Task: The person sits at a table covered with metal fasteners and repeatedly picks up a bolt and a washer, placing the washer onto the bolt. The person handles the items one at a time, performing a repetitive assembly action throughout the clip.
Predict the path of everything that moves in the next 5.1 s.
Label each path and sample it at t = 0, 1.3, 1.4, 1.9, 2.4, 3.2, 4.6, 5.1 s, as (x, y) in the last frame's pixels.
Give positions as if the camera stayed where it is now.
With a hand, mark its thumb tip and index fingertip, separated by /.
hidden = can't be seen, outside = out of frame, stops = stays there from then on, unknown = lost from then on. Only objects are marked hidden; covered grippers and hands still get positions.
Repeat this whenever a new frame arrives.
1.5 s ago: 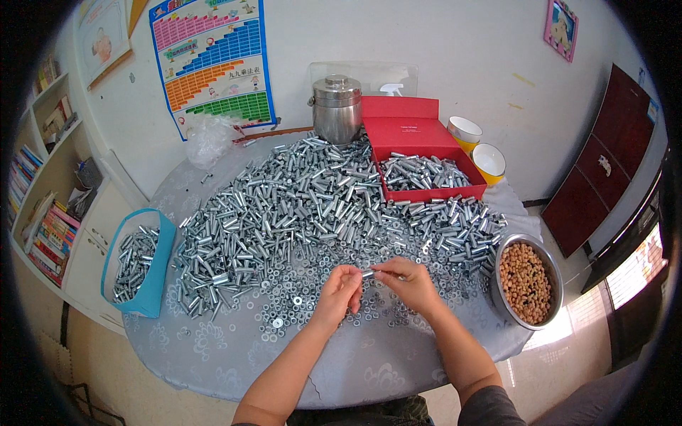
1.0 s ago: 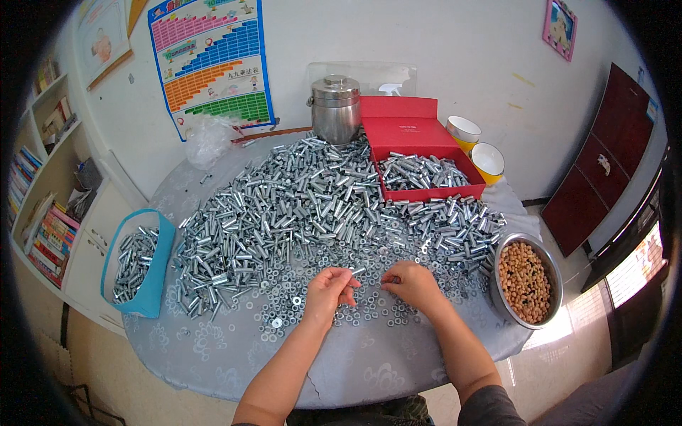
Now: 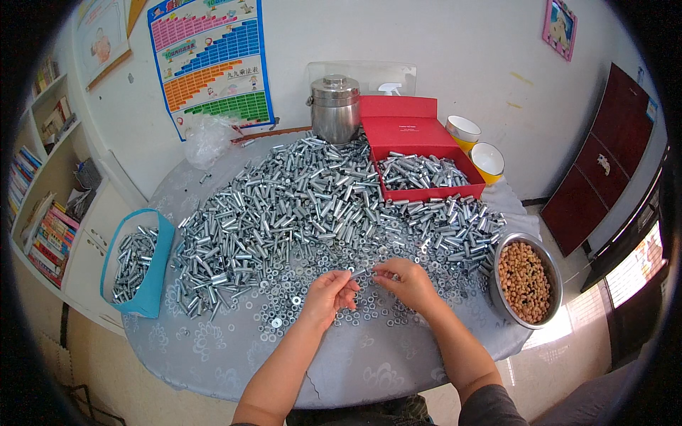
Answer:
silver metal sleeve: hidden hidden hidden hidden hidden hidden (367, 213) (350, 217)
left hand: (346, 273)/(350, 279) (352, 276)/(353, 283) (351, 275)/(353, 283) (350, 275)/(352, 284) (343, 271)/(346, 280) (348, 273)/(350, 281) (335, 265)/(341, 265) (337, 266)/(342, 266)
right hand: (377, 281)/(376, 271) (376, 280)/(380, 273) (375, 281)/(379, 275) (376, 281)/(379, 277) (384, 266)/(375, 278) (383, 265)/(375, 269) (366, 219)/(370, 213) (354, 218)/(352, 213)

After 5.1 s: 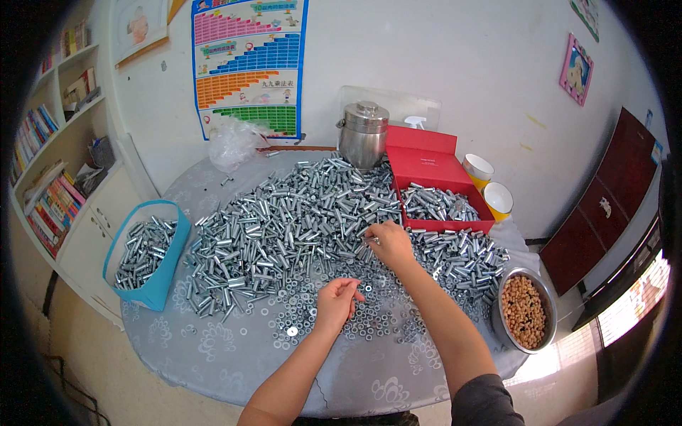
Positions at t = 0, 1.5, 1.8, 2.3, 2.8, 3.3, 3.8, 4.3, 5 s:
silver metal sleeve: (371, 239) (406, 284) (404, 287) (389, 299) (380, 293) (384, 298) (386, 301) (389, 302) (381, 297)
silver bolt: hidden (372, 293) (379, 295) (383, 299) (382, 293) (386, 298) (388, 300) (391, 302) (384, 296)
small metal washer: hidden hidden hidden hidden (413, 308) (405, 299) (396, 297) (399, 299) hidden
left hand: (355, 283)/(359, 283) (368, 293)/(369, 292) (370, 295)/(372, 294) (380, 300)/(385, 295) (374, 296)/(377, 293) (375, 300)/(380, 297) (376, 300)/(381, 306) (379, 302)/(382, 309) (373, 296)/(377, 303)
right hand: (374, 240)/(373, 236) (404, 291)/(406, 281) (402, 294)/(404, 282) (390, 305)/(393, 297) (417, 308)/(421, 302) (409, 299)/(411, 298) (402, 299)/(399, 294) (405, 293)/(398, 291) (406, 315)/(409, 310)

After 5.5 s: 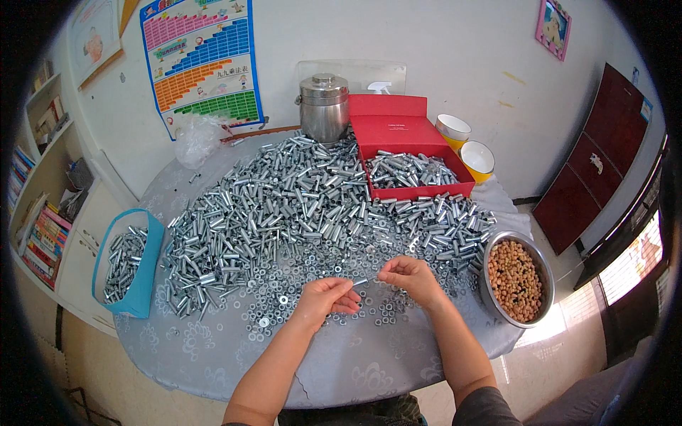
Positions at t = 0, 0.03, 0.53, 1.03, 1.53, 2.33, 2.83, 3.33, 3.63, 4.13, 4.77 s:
silver metal sleeve: hidden hidden hidden hidden hidden hidden hidden hidden hidden (415, 245) (397, 251)
small metal nut: hidden hidden hidden (367, 292) (368, 275) (362, 272) (374, 276) hidden hidden hidden hidden
right hand: (382, 275)/(383, 273) (381, 276)/(382, 274) (368, 290)/(365, 279) (372, 296)/(373, 285) (374, 280)/(373, 271) (381, 267)/(370, 274) (381, 268)/(372, 270) (422, 215)/(416, 211) (418, 227)/(417, 218) (420, 251)/(417, 240) (398, 257)/(397, 247)

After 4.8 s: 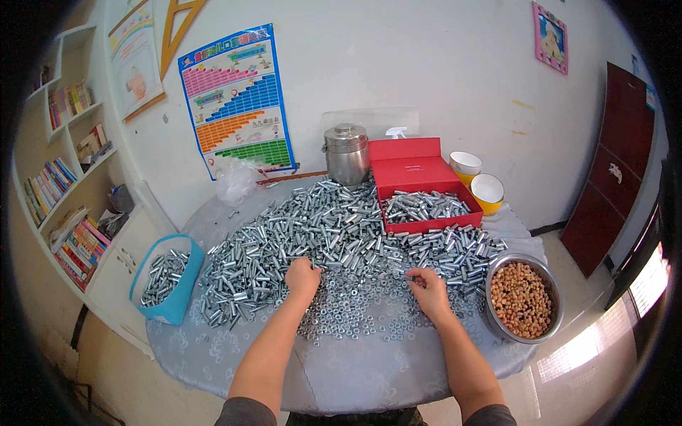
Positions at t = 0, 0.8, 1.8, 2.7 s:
silver metal sleeve: (410, 278) (395, 286) (362, 300) (368, 305)
silver bolt: (315, 267) (365, 301) (364, 299) (370, 303)
small metal washer: hidden hidden (383, 318) (380, 300)
left hand: (319, 270)/(309, 270) (359, 306)/(361, 306) (353, 304)/(360, 301) (358, 307)/(366, 310)
right hand: (411, 283)/(410, 274) (400, 289)/(400, 280) (388, 318)/(391, 312) (383, 310)/(383, 303)

